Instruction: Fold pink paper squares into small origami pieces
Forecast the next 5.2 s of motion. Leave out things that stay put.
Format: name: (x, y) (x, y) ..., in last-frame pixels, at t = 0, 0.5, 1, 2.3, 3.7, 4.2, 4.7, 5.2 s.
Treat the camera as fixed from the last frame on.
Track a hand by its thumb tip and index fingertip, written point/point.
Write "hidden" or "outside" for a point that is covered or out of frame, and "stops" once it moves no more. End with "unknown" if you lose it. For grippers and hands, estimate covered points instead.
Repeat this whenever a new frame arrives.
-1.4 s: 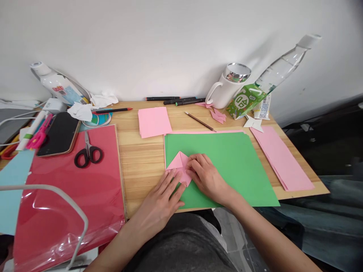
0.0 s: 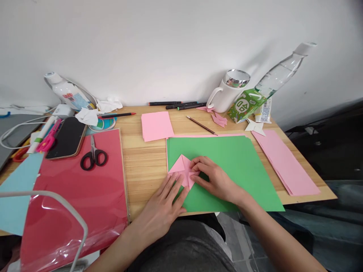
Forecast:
left hand: (186, 210)/(189, 189) (185, 208)/(188, 187) (186, 208)/(190, 188) (186, 208)/(191, 190) (191, 228)/(191, 190) (191, 225)/(190, 193) (191, 222)/(191, 191) (192, 221)/(192, 192)
right hand: (193, 176)/(194, 178) (191, 175)/(190, 175) (191, 174)/(190, 176) (193, 179)/(192, 178) (192, 187)/(192, 188) (198, 174)/(197, 178) (176, 182)/(177, 185) (171, 162)/(172, 164)

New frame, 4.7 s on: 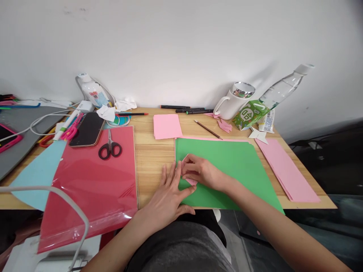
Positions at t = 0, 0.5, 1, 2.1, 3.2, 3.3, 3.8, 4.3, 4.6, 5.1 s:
folded pink origami paper: (188, 171) (191, 173) (190, 169) (188, 173) (179, 180) (181, 182) (187, 190) (184, 182) (197, 157) (194, 168)
left hand: (196, 213)/(197, 186) (197, 212)/(197, 187) (194, 204)/(196, 187) (181, 165)/(182, 156) (176, 169)/(179, 168) (180, 170)/(182, 170) (186, 173)/(189, 180) (186, 165)/(186, 173) (193, 176)/(196, 171) (190, 180)/(194, 175)
right hand: (183, 175)/(184, 179) (179, 158)/(180, 160) (202, 171)/(199, 172) (191, 159)/(190, 160) (182, 168)/(178, 169) (184, 167)/(181, 168) (190, 170)/(187, 172) (191, 169)/(186, 169) (207, 160)/(206, 162) (205, 179)/(200, 172)

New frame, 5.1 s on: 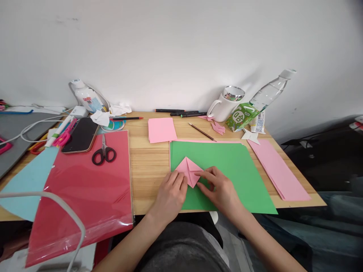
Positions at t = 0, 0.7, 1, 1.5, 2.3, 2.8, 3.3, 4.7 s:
left hand: (184, 183)/(189, 179) (181, 189)/(189, 182) (179, 195)/(185, 183) (200, 215)/(192, 189) stops
right hand: (200, 181)/(195, 175) (195, 176)/(194, 178) (194, 173)/(194, 176) stops

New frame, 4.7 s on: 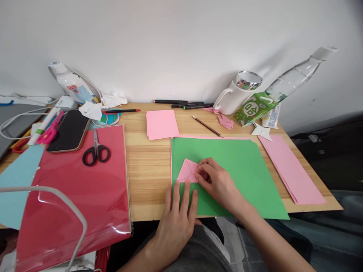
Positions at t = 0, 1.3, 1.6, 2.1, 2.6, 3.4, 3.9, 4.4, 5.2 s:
folded pink origami paper: (188, 172) (188, 172) (191, 172) (189, 172) (193, 176) (193, 180) stops
left hand: (202, 219)/(197, 191) (212, 224)/(192, 184) (212, 224)/(194, 180) (204, 222)/(196, 182) (203, 229)/(192, 186) (201, 220)/(196, 179) (202, 220)/(193, 179) (202, 223)/(192, 180) (198, 217)/(191, 178)
right hand: (199, 174)/(198, 177) (201, 177)/(200, 180) (208, 179)/(208, 181) (198, 168)/(193, 170) (199, 168)/(191, 166) (198, 171)/(196, 171) (201, 181)/(190, 176) (202, 182)/(190, 172) (204, 184)/(191, 176)

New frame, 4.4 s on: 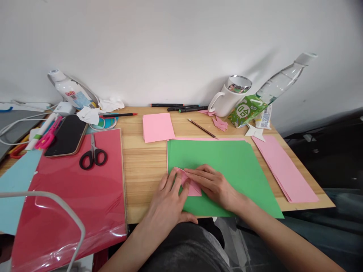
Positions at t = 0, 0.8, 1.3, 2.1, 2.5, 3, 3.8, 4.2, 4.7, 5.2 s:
left hand: (198, 224)/(188, 182) (194, 219)/(187, 180) (193, 214)/(185, 180) (193, 208)/(186, 181) (192, 208)/(185, 181) (193, 208)/(185, 182) (194, 204)/(184, 184) (194, 203)/(186, 179) (190, 196)/(187, 178) (190, 195)/(186, 178)
right hand: (197, 183)/(185, 174) (199, 185)/(186, 178) (196, 190)/(185, 179) (195, 193)/(183, 182) (195, 193)/(183, 184) (195, 193)/(183, 185) (195, 194)/(183, 184) (195, 194)/(182, 184) (196, 189)/(187, 177) (197, 192)/(186, 180)

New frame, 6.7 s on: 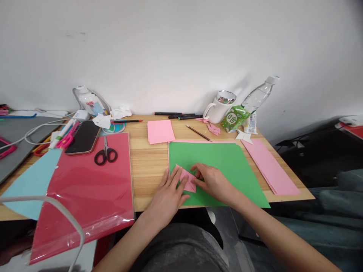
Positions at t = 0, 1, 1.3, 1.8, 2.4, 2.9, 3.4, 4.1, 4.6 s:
folded pink origami paper: (186, 180) (178, 180) (175, 169) (163, 147) (163, 148) (165, 150) (165, 152) stops
left hand: (188, 195)/(188, 177) (174, 190)/(179, 177) (175, 174)/(176, 167) (167, 143)/(161, 147) (165, 144)/(164, 142) (168, 146)/(165, 144) (167, 146)/(166, 146) (167, 147)/(165, 148) (168, 147)/(165, 150)
right hand: (194, 179)/(192, 174) (185, 184)/(178, 169) (180, 171)/(175, 157) (166, 143)/(169, 142) (167, 146)/(167, 144) (168, 146)/(166, 146) (168, 146)/(167, 148) (167, 147)/(167, 147) (167, 147)/(168, 145)

